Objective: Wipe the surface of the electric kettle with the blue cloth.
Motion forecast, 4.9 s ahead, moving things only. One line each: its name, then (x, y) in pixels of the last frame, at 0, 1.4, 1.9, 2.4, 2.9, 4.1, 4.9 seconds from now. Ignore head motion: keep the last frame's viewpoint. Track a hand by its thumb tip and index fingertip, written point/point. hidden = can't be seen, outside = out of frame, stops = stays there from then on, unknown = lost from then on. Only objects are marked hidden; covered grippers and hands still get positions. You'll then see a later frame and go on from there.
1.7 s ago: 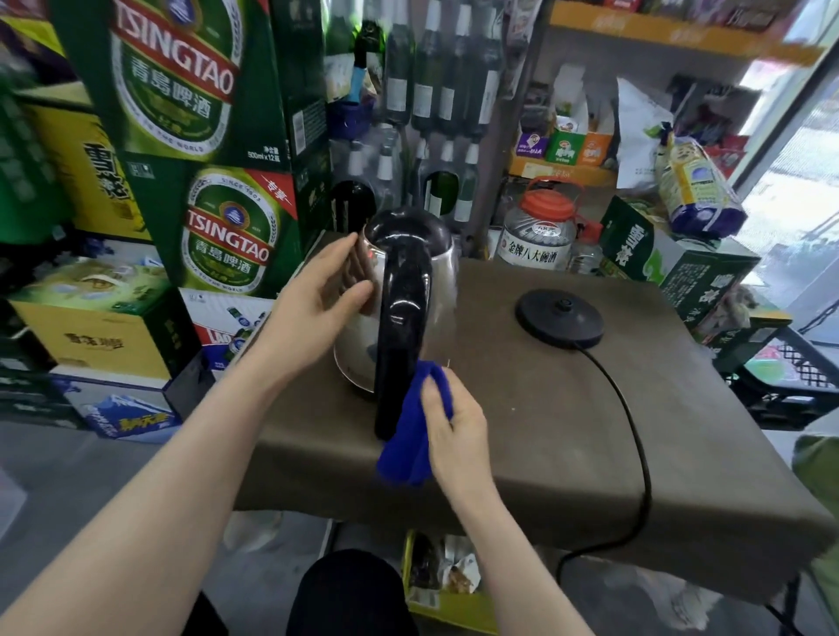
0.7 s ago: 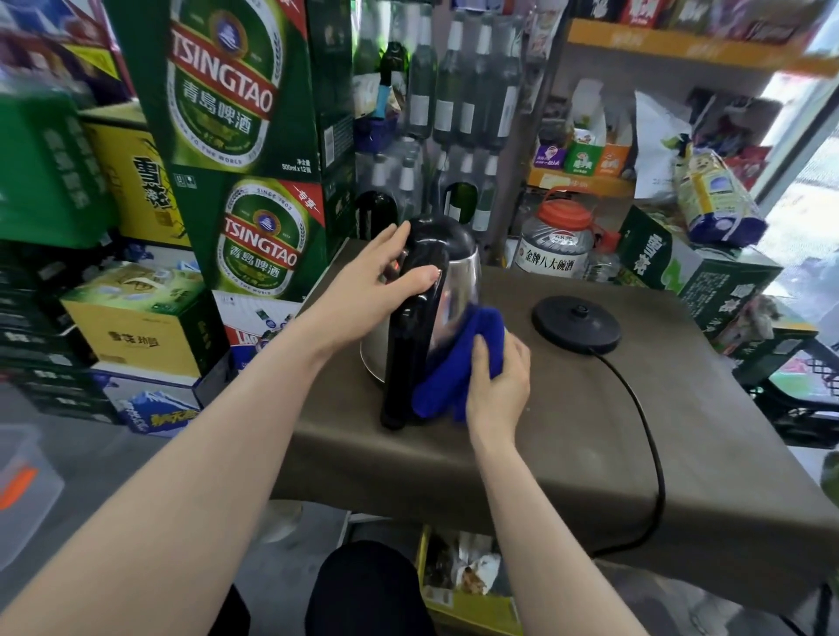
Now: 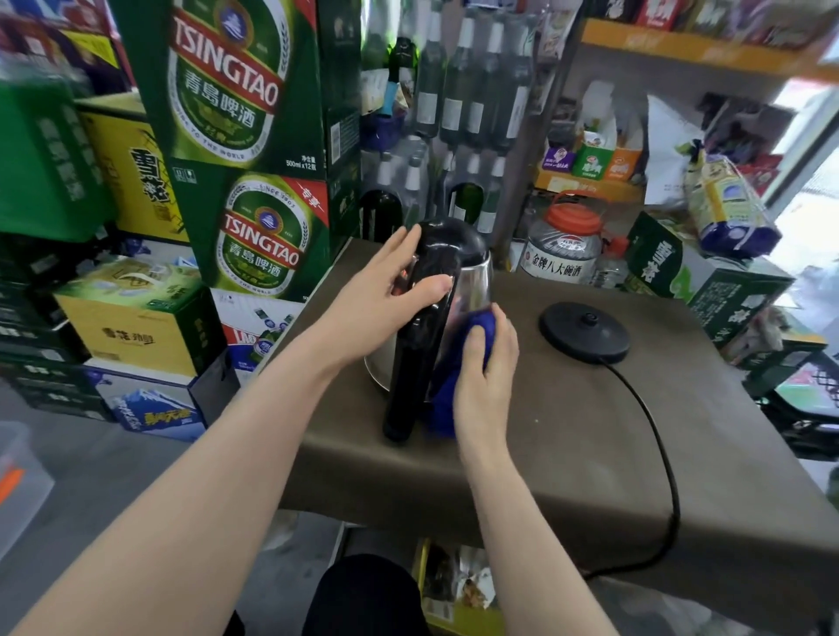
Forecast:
stainless steel electric kettle: (430, 315) (421, 327) (418, 328) (412, 327) (424, 311) (410, 325) (466, 301)
blue cloth: (460, 367) (477, 309) (499, 337) (479, 317) (397, 366) (312, 285) (438, 365)
left hand: (448, 282)/(423, 221) (405, 284)/(415, 233) (380, 275)/(416, 216) (378, 284)/(411, 219) (403, 358)/(403, 319) (296, 281)/(288, 252) (396, 374)/(418, 305)
right hand: (479, 332)/(492, 304) (474, 303)/(507, 280) (511, 300)/(522, 287) (473, 316)/(492, 291) (398, 415)/(382, 338) (415, 268)/(411, 232) (463, 338)/(461, 353)

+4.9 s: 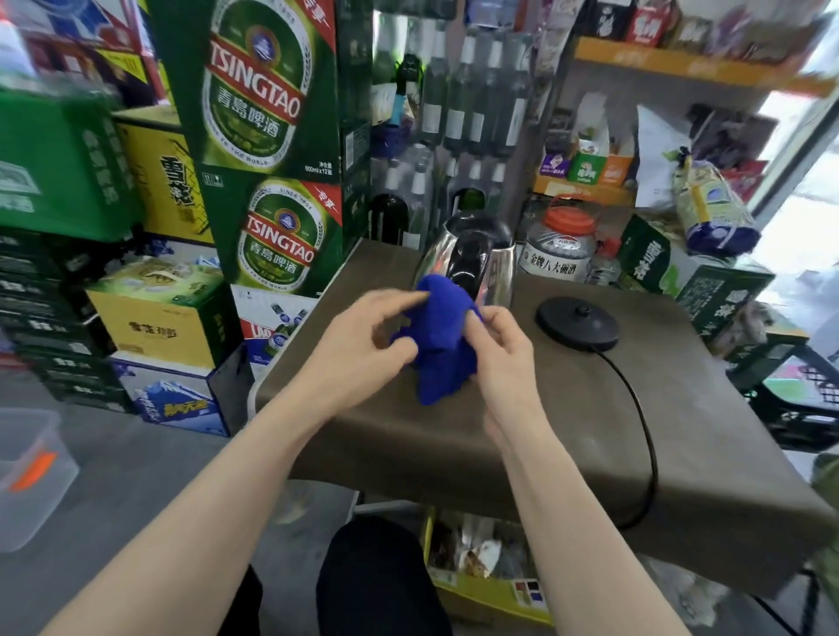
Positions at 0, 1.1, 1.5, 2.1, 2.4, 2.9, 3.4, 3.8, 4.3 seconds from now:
stainless steel electric kettle: (467, 282) (464, 290) (461, 294) (451, 294) (453, 294) (458, 298) (442, 312) stops
blue cloth: (443, 336) (473, 324) (485, 310) (470, 301) (473, 305) (510, 297) (575, 262) (507, 357) (498, 361)
left hand: (408, 342)/(426, 285) (468, 285)/(457, 240) (468, 287)/(456, 241) (438, 260)/(451, 246) (414, 267)/(460, 244) (463, 274)/(491, 241) (481, 283)/(491, 233) (481, 286)/(487, 238) (480, 283)/(482, 235)
right hand: (465, 314)/(463, 326) (474, 315)/(480, 287) (493, 306)/(498, 278) (463, 284)/(493, 260) (456, 326)/(491, 266) (467, 297)/(513, 254) (544, 262)/(577, 242) (487, 358)/(498, 335) (515, 336)/(513, 336)

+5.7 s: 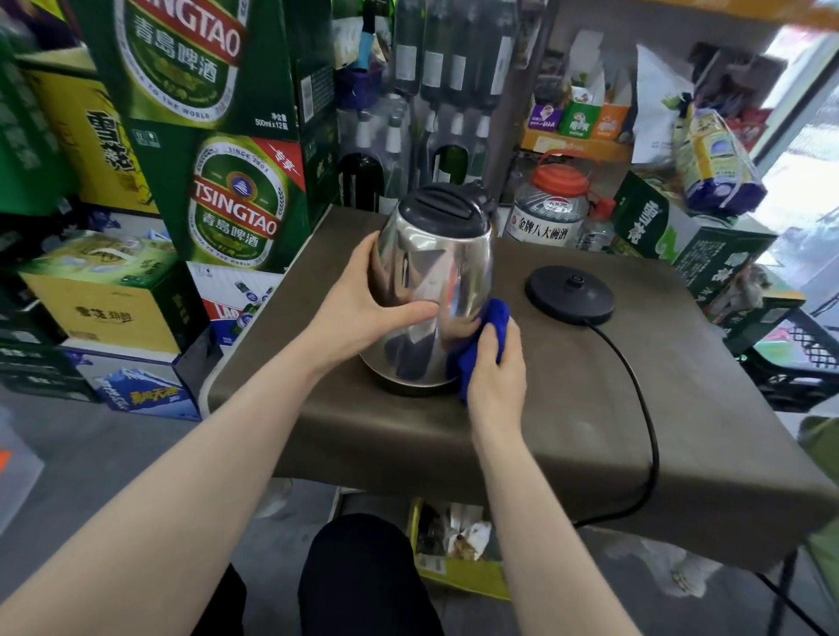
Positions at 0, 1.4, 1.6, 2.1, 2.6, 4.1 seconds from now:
stainless steel electric kettle: (426, 288) (415, 297) (396, 290) (417, 258) (417, 259) (464, 177)
blue cloth: (482, 344) (485, 292) (464, 310) (490, 182) (499, 183) (550, 332)
left hand: (439, 312)/(388, 232) (361, 191)/(337, 218) (330, 212)/(310, 236) (395, 77)/(359, 151) (410, 74)/(374, 153) (238, 29)/(280, 98)
right hand: (489, 328)/(491, 308) (505, 274)/(519, 251) (477, 294)/(478, 272) (427, 212)/(435, 160) (413, 228)/(415, 176) (567, 240)/(538, 236)

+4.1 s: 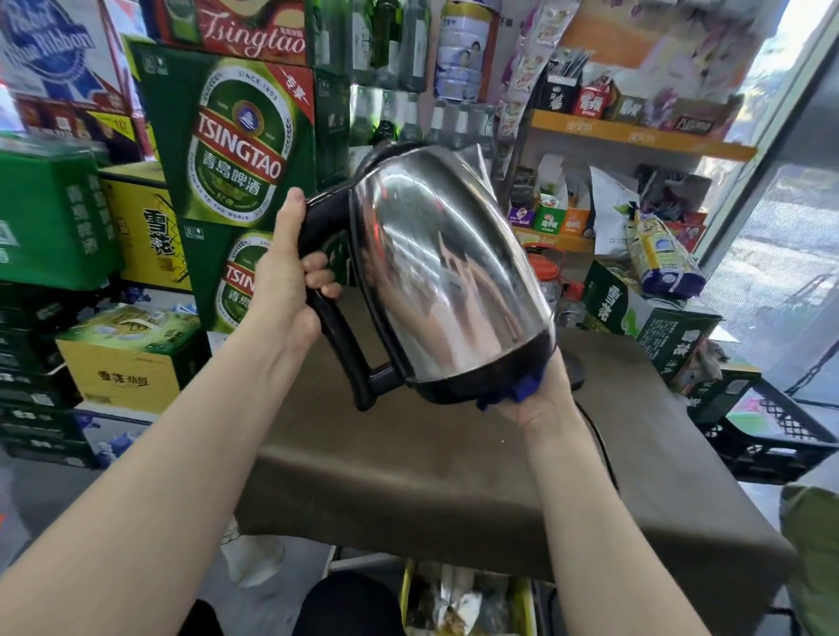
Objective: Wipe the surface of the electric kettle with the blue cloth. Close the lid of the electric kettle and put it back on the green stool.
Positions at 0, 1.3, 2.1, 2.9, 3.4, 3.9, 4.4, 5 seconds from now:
stainless steel electric kettle: (443, 275) (427, 304) (437, 320) (429, 334) (444, 326) (440, 350) (526, 302) (567, 305)
blue cloth: (514, 391) (481, 272) (489, 305) (525, 368) (498, 305) (500, 432) (505, 456) (505, 456)
left hand: (300, 191)/(321, 227) (417, 192)/(390, 247) (361, 220)/(349, 270) (304, 207)/(326, 245) (372, 224)/(354, 268) (369, 261)/(353, 309) (485, 236)/(481, 250) (534, 274)/(524, 255)
right hand: (524, 319)/(500, 317) (427, 306)/(424, 287) (484, 309)/(486, 281) (506, 291)/(468, 307) (492, 315)/(490, 280) (508, 385)/(506, 381) (578, 292)/(556, 296) (617, 291)/(602, 292)

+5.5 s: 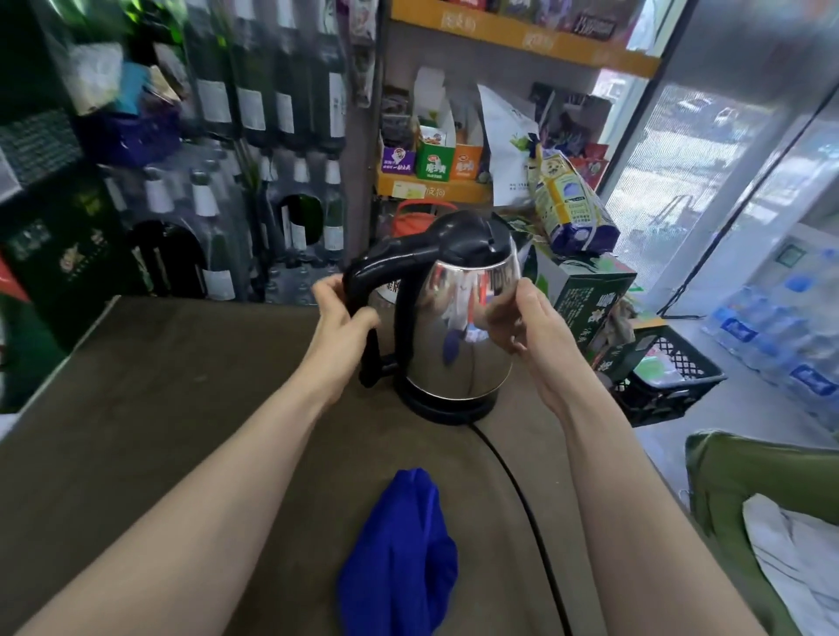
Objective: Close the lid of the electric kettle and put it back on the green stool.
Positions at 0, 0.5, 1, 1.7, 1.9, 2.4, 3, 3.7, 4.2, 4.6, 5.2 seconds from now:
stainless steel electric kettle: (456, 315) (466, 309) (472, 303) (467, 300) (469, 298) (454, 302) (463, 311) (492, 329) (476, 337) stops
round black kettle base with cord: (443, 404) (443, 404) (443, 404) (443, 404) (443, 404) (443, 404) (447, 410) (457, 440) stops
left hand: (374, 315)/(357, 285) (393, 307)/(382, 267) (395, 317)/(376, 261) (386, 318)/(366, 258) (395, 319)/(377, 255) (374, 333)/(350, 273) (383, 346)/(358, 276) (401, 348)/(383, 285) (385, 368)/(370, 323) (381, 390)/(369, 329) (394, 389)/(378, 372)
right hand: (522, 283)/(496, 309) (537, 295)/(504, 315) (540, 297)/(504, 319) (516, 302)/(515, 291) (522, 296)/(519, 294) (502, 315)/(513, 291) (495, 452)/(490, 403) (478, 397)/(519, 349) (464, 417)/(525, 359) (478, 443)/(518, 384) (494, 394)/(510, 378)

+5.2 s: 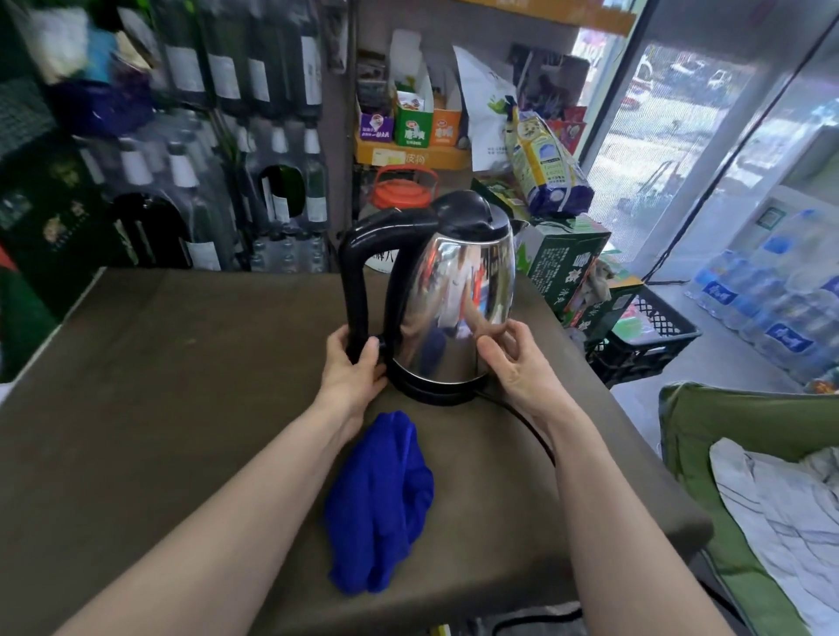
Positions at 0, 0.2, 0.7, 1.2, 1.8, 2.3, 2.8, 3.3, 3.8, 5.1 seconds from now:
stainless steel electric kettle: (450, 295) (449, 291) (453, 289) (485, 269) (729, 72) hidden hidden hidden hidden hidden
round black kettle base with cord: (437, 389) (435, 389) (423, 383) (440, 358) (611, 295) hidden hidden hidden hidden hidden
left hand: (375, 343)/(361, 330) (372, 343)/(362, 327) (377, 323)/(371, 328) (401, 300)/(394, 300) (502, 154)/(486, 204) unknown
right hand: (468, 343)/(485, 331) (462, 364)/(487, 338) (449, 351)/(472, 342) (471, 333)/(510, 313) (763, 236)/(814, 207) unknown

